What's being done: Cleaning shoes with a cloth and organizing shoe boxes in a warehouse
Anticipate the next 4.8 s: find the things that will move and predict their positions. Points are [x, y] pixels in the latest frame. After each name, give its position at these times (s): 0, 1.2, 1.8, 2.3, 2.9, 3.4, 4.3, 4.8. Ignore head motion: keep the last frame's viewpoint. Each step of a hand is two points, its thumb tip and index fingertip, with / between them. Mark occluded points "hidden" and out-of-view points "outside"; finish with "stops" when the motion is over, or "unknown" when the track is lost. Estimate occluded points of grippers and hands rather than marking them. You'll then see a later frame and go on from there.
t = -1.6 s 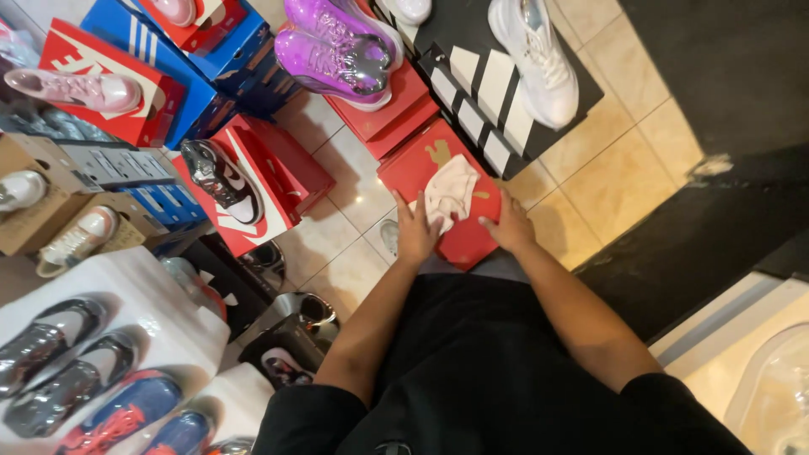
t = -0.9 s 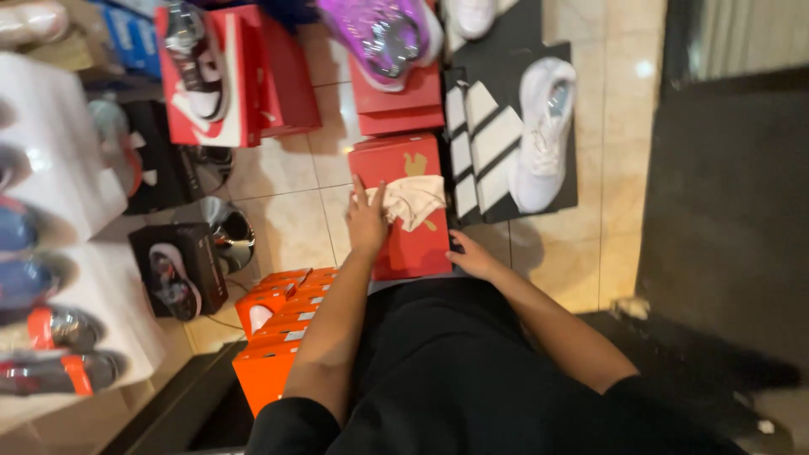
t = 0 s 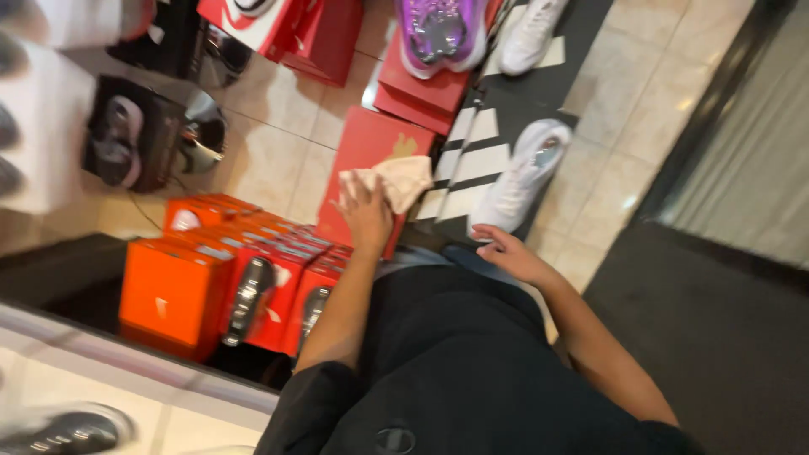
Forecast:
pale peach cloth: [397, 181] [386, 180] [386, 180] [386, 180] [386, 180] [386, 180] [388, 89] [480, 68]
white sneaker: [521, 179] [521, 179] [521, 179] [515, 182] [598, 16] [588, 25] [601, 4] [601, 4]
red Puma shoe box: [375, 181] [375, 181] [375, 181] [375, 181] [375, 181] [375, 181] [375, 177] [446, 172]
left hand: [389, 205]/[387, 178] [470, 225]/[475, 233] [467, 228]/[465, 232] [471, 227]/[461, 235] [495, 218]/[458, 227] [465, 232]/[447, 234] [354, 228]/[346, 234] [431, 254]/[410, 255]
right hand: [482, 253]/[478, 227] [557, 115]/[552, 104] [573, 132]/[551, 98] [559, 154]/[545, 131] outside outside [386, 106]/[383, 88] [465, 66]/[456, 53]

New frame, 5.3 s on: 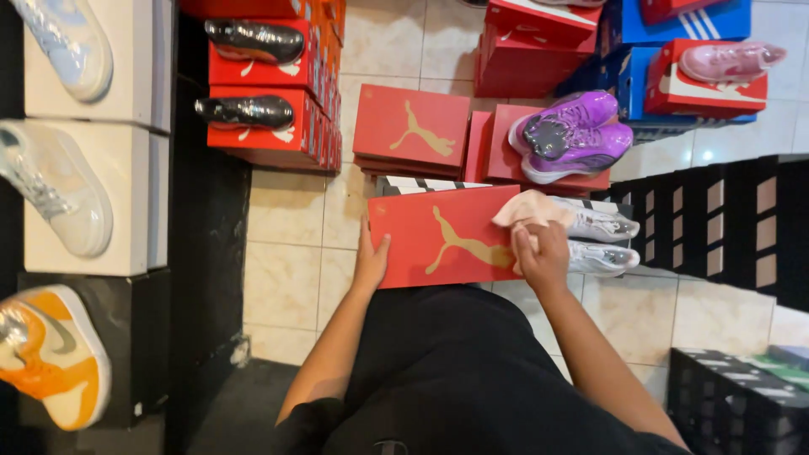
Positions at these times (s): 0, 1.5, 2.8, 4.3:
pale peach cloth: [531, 212] [486, 191] [514, 227] [363, 257]
left hand: [389, 233]/[364, 215] [378, 220]/[366, 195] [379, 217]/[365, 193] [362, 246]/[373, 249]
right hand: [512, 231]/[519, 228] [464, 177]/[473, 174] [504, 207]/[518, 190] [464, 236]/[528, 210]

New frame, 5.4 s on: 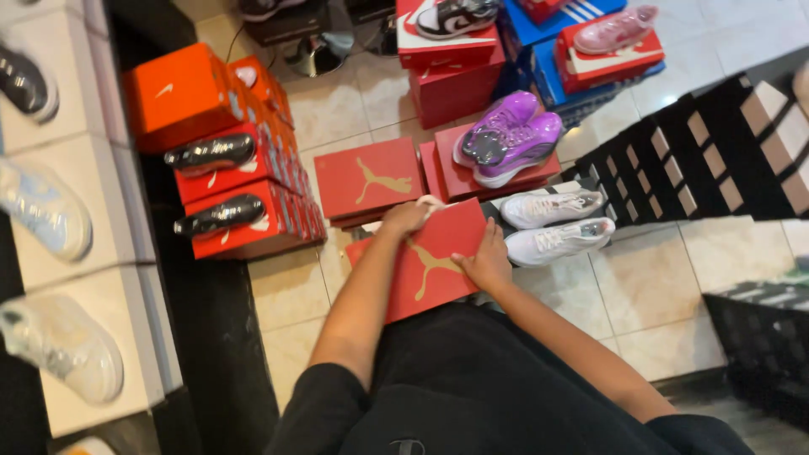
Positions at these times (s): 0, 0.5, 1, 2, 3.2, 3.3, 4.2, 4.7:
pale peach cloth: [427, 203] [351, 235] [319, 251] [464, 327] [398, 379] [437, 364] [515, 268] [423, 360]
red Puma shoe box: [423, 259] [422, 260] [427, 265] [415, 341] [425, 325] [428, 323] [422, 261] [311, 351]
left hand: [428, 208]/[424, 214] [364, 235]/[356, 245] [322, 269]/[322, 264] [353, 369]/[361, 351] [372, 364]/[381, 349] [371, 364]/[377, 346] [367, 275]/[369, 277] [265, 364]/[273, 358]
right hand: [452, 254]/[492, 217] [453, 256]/[492, 221] [484, 248]/[497, 222] [465, 341]/[462, 310] [417, 386]/[399, 377] [459, 366]/[445, 350] [487, 243]/[487, 239] [379, 342]/[389, 309]

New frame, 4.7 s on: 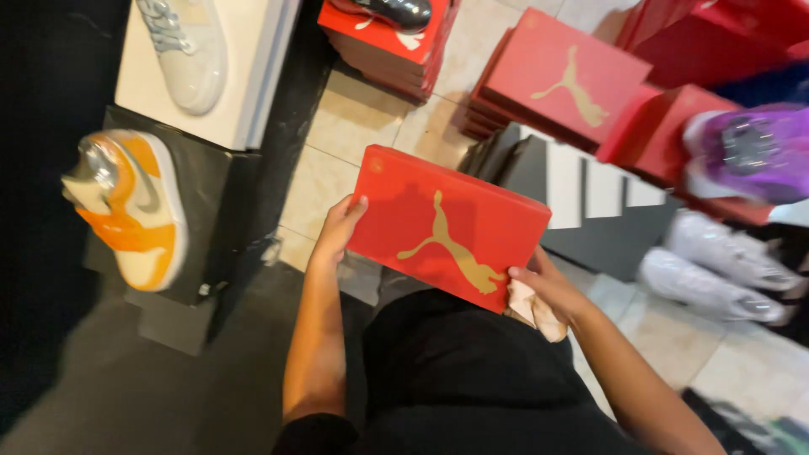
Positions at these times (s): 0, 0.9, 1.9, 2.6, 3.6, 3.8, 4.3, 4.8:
pale peach cloth: [536, 310] [407, 157] [419, 142] [413, 116] [407, 111] [407, 144] [388, 201] [612, 147]
red Puma shoe box: [447, 227] [374, 122] [378, 116] stops
left hand: [364, 198]/[369, 196] [333, 131]/[334, 132] [341, 120]/[338, 122] [346, 84]/[326, 65] [347, 83]/[325, 68] [351, 126]/[343, 121] [387, 204]/[391, 204] [474, 88]/[466, 78]
right hand: [511, 266]/[521, 236] [401, 143]/[415, 135] [409, 127]/[419, 121] [409, 113]/[429, 82] [405, 105]/[430, 85] [416, 124]/[430, 130] [373, 203]/[390, 191] [618, 127]/[642, 118]

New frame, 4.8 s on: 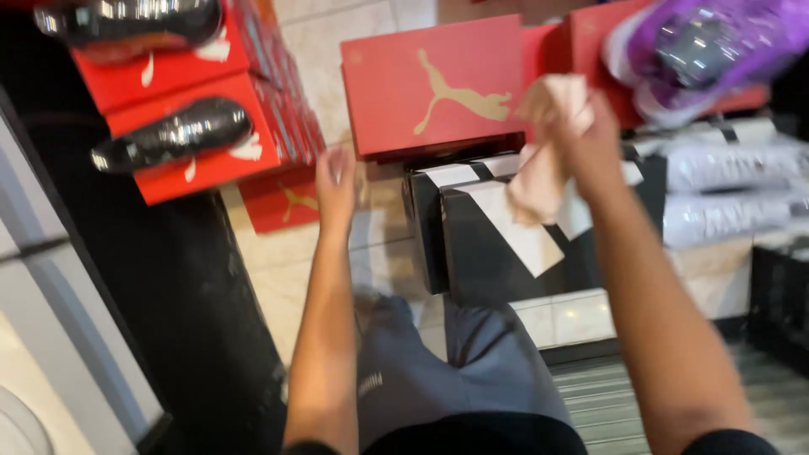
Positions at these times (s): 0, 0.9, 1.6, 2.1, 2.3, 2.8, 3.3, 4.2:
pale peach cloth: [549, 145] [599, 159] [705, 265] [657, 254] [546, 228] [633, 204] [601, 187] [510, 216]
red Puma shoe box: [434, 86] [460, 121] [548, 267] [540, 251] [542, 246] [548, 246] [551, 246] [557, 263]
left hand: [351, 158]/[336, 149] [342, 144]/[338, 124] [482, 277]/[444, 241] [463, 266]/[429, 234] [458, 264]/[426, 233] [454, 263]/[428, 228] [461, 251]/[431, 218] [463, 261]/[440, 222]
right hand: [540, 121]/[562, 90] [579, 110]/[599, 67] [648, 301]/[688, 255] [603, 303]/[591, 269] [495, 244]/[488, 205] [572, 231]/[581, 189] [561, 161]/[561, 158] [467, 233]/[447, 200]

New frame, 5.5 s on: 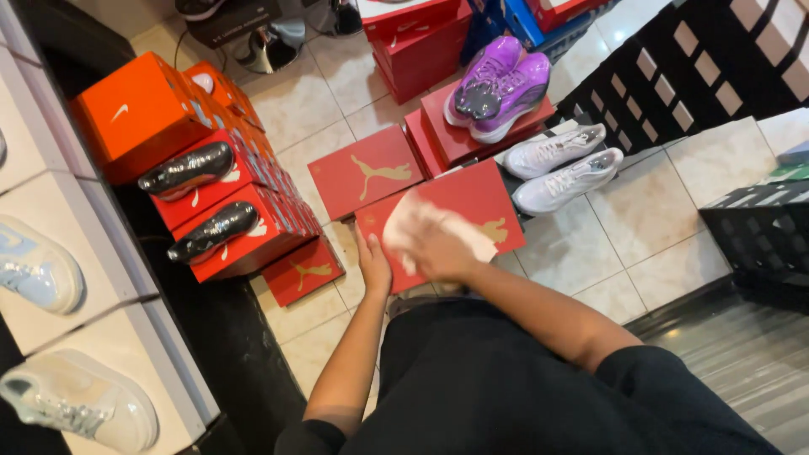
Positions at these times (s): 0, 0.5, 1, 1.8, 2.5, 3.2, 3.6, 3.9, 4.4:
pale peach cloth: [432, 227] [492, 193] [492, 261] [403, 282] [379, 235] [381, 244] [370, 333] [407, 364] [484, 306]
red Puma shoe box: [440, 225] [435, 228] [448, 222] [435, 225] [443, 224] [453, 220] [463, 260] [461, 289] [469, 287]
left hand: [373, 236]/[357, 221] [378, 235]/[358, 218] [382, 238]/[361, 221] [411, 312]/[411, 273] [355, 211]/[357, 207] [360, 210]/[355, 212] [358, 306]/[366, 289] [383, 332]/[394, 314] [414, 335]/[411, 317]
right hand: [422, 256]/[400, 236] [485, 169]/[489, 150] [518, 249]/[507, 237] [418, 268]/[401, 267] [466, 210]/[500, 172] [483, 209]/[509, 172] [613, 260]/[566, 229] [559, 292]/[551, 274] [498, 321]/[484, 297]

